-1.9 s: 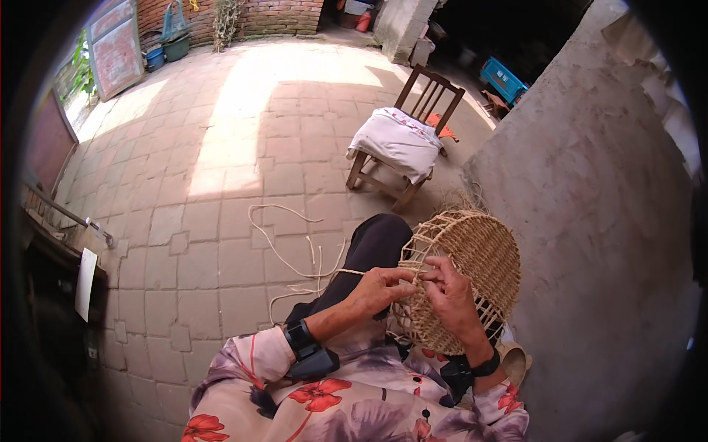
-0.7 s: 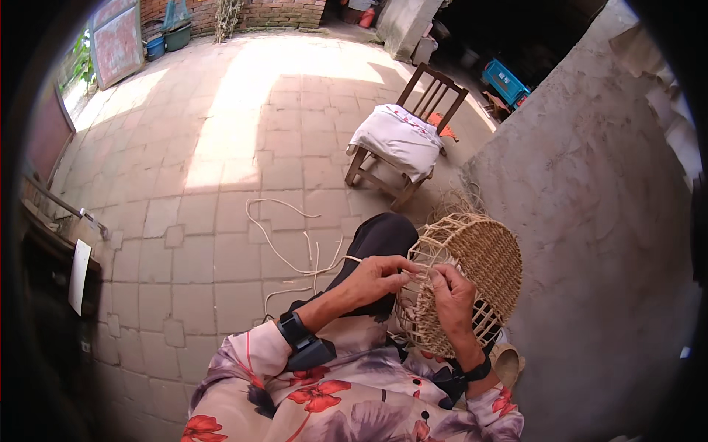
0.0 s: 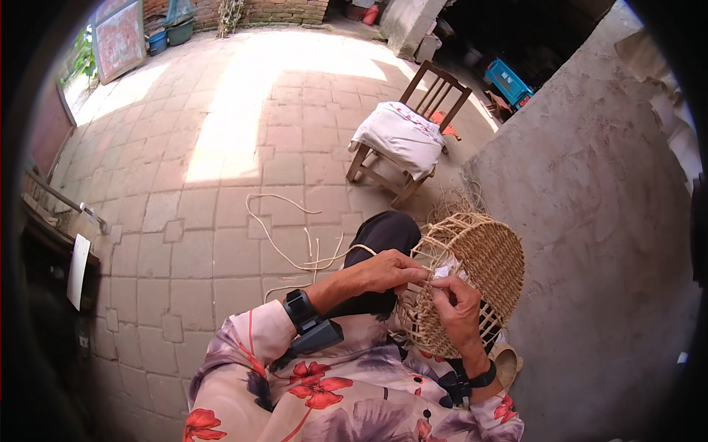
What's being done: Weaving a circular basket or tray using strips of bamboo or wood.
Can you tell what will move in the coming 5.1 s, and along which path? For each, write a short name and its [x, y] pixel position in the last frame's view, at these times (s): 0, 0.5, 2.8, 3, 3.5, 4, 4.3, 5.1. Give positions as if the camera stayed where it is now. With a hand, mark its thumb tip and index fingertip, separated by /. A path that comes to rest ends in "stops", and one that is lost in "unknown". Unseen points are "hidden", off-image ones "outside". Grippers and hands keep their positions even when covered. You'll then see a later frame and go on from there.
round woven basket: [466, 284] [464, 284] [453, 282] [451, 281] [454, 281] [454, 281] [448, 278] [449, 278]
twisted straw cord: [358, 246] [480, 300] [459, 263] [428, 261] [434, 270] [448, 279] [435, 285] [472, 331]
left hand: [419, 282]/[422, 283] [418, 281]/[417, 283] [409, 279]/[406, 276] [406, 280]/[407, 278] [409, 285]/[412, 283] [427, 300]/[428, 297] [425, 301]/[422, 298] [439, 314]/[445, 309]
right hand: [435, 290]/[434, 284] [525, 315]/[525, 314] [443, 264]/[436, 264] [421, 270]/[421, 268] [446, 294]/[442, 284] [466, 282]/[460, 281] [440, 287]/[439, 280] [502, 321]/[484, 324]

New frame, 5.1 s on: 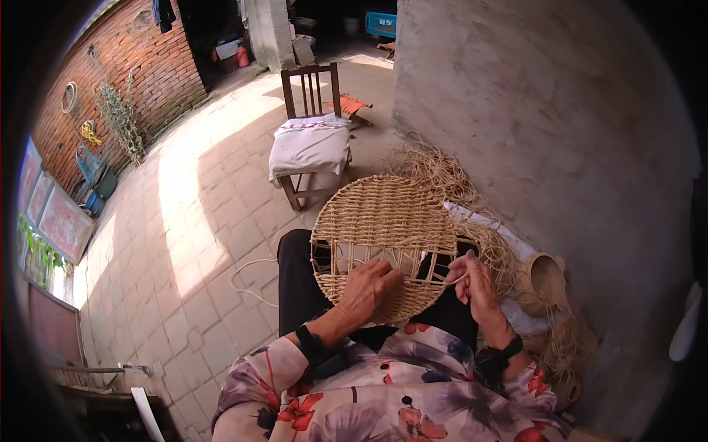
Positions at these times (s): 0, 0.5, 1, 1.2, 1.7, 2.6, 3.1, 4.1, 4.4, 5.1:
twisted straw cord: [442, 283] [455, 280] [399, 285] [388, 288] [465, 279] [446, 257] [428, 281] [453, 291] [455, 296] [453, 266]
left hand: [396, 286]/[398, 278] [404, 278]/[399, 276] [400, 288]/[401, 280] [370, 282]/[372, 276] [413, 281]/[416, 277] [416, 278]/[412, 277] [417, 278]/[414, 276] [416, 289]/[422, 280] [424, 281]/[423, 274] [424, 276]/[424, 269]
right hand: [467, 254]/[454, 267] [440, 267]/[435, 262] [409, 269]/[407, 261] [423, 272]/[423, 259] [488, 269]/[481, 272] [462, 270]/[458, 273] [434, 298]/[421, 281] [464, 286]/[467, 292] [461, 277]/[448, 277] [440, 285]/[435, 283]

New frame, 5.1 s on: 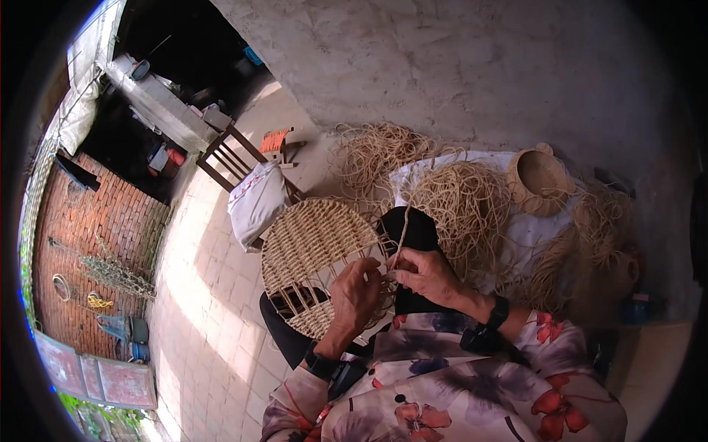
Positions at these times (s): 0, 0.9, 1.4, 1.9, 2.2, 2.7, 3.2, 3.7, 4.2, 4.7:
twisted straw cord: [399, 245] [354, 245] [357, 251] [385, 267] [400, 268] [377, 240] [366, 270] [355, 271] [379, 237] [364, 277]
left hand: [377, 271]/[373, 265] [383, 288]/[383, 269] [384, 274]/[381, 273] [379, 273]/[382, 262] [384, 278]/[382, 267] [362, 272]/[363, 269] [336, 277]/[344, 287] [342, 268]/[343, 275] [362, 271]/[366, 242] [334, 278]/[337, 268]
right hand: [393, 272]/[392, 271] [372, 240]/[381, 241] [400, 277]/[391, 269] [398, 276]/[392, 270] [404, 263]/[411, 266] [408, 217]/[404, 229] [400, 276]/[388, 269] [389, 302]/[377, 268] [380, 304]/[378, 277] [407, 268]/[404, 261]

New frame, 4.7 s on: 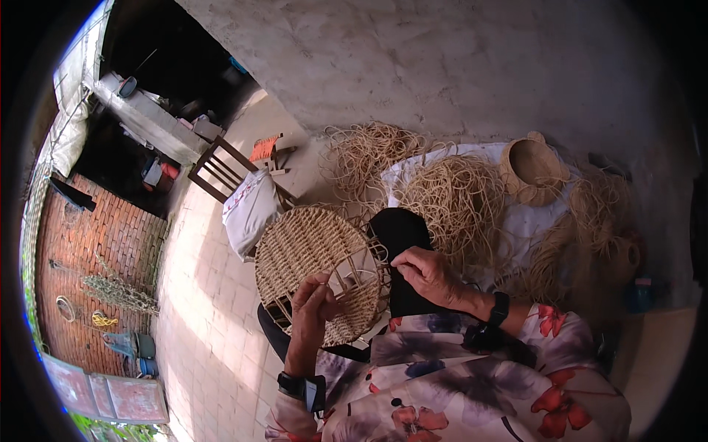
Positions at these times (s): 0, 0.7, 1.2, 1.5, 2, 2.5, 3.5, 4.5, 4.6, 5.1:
twisted straw cord: [356, 283] [350, 288] [327, 292] [334, 283] [351, 285] [351, 288] [333, 290] [324, 305] [325, 307] [329, 303]
left hand: [326, 286]/[329, 275] [319, 298]/[324, 288] [312, 299]/[323, 296] [314, 283]/[320, 279] [341, 290]/[329, 256] [339, 300]/[328, 275] [321, 307]/[311, 281] [305, 319]/[304, 311] stops
right hand: [399, 271]/[395, 265] [398, 269]/[390, 264] [380, 283]/[362, 274] [369, 302]/[346, 291] [359, 298]/[355, 291] [367, 283]/[350, 282] [340, 294]/[340, 294] [350, 302]/[340, 298] [349, 305]/[341, 303] [362, 272]/[344, 273]

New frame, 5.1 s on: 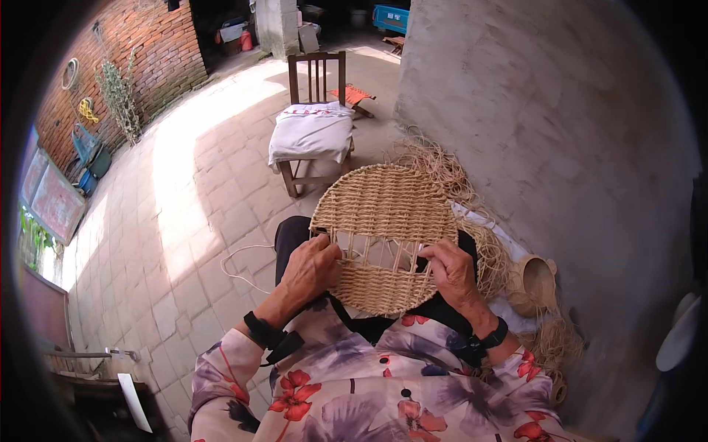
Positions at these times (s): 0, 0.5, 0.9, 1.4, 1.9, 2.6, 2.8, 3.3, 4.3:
twisted straw cord: [371, 265] [362, 263] [359, 257] [369, 266] hidden hidden hidden hidden hidden
twisted straw cord: hidden hidden hidden hidden hidden [461, 297] [489, 279] [443, 268] [239, 174]
left hand: [333, 263]/[336, 259] [332, 263]/[337, 260] [312, 243]/[314, 232] [301, 245]/[307, 236] [313, 233]/[313, 223] [540, 285]/[559, 290] [515, 315]/[531, 322] [434, 240]/[443, 254] [327, 165]/[342, 188]
right hand: [433, 263]/[421, 254] [399, 273]/[391, 266] [390, 263]/[378, 246] [448, 254]/[452, 235] [485, 282]/[483, 284] [464, 298]/[462, 295] [500, 277]/[497, 271] [448, 288]/[448, 274] [502, 226]/[503, 199]

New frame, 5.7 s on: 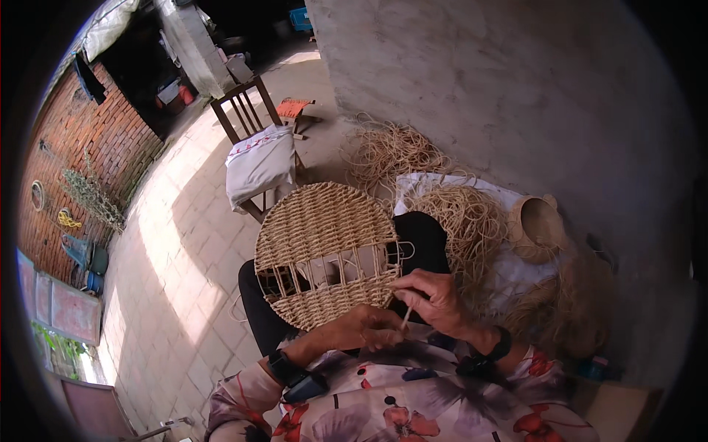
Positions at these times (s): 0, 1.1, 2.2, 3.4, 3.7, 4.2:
twisted straw cord: [407, 313] [373, 261] [308, 263] [276, 279] [310, 268] [287, 265]
left hand: [396, 329]/[399, 331] [363, 266]/[363, 247] [281, 269]/[277, 245] [264, 283]/[257, 263] [295, 280]/[292, 246] [256, 276]/[256, 258]
right hand: [401, 294]/[395, 285] [387, 274]/[382, 258] [343, 263]/[340, 253] [296, 286]/[287, 277] [336, 275]/[336, 274] [323, 268]/[314, 254]

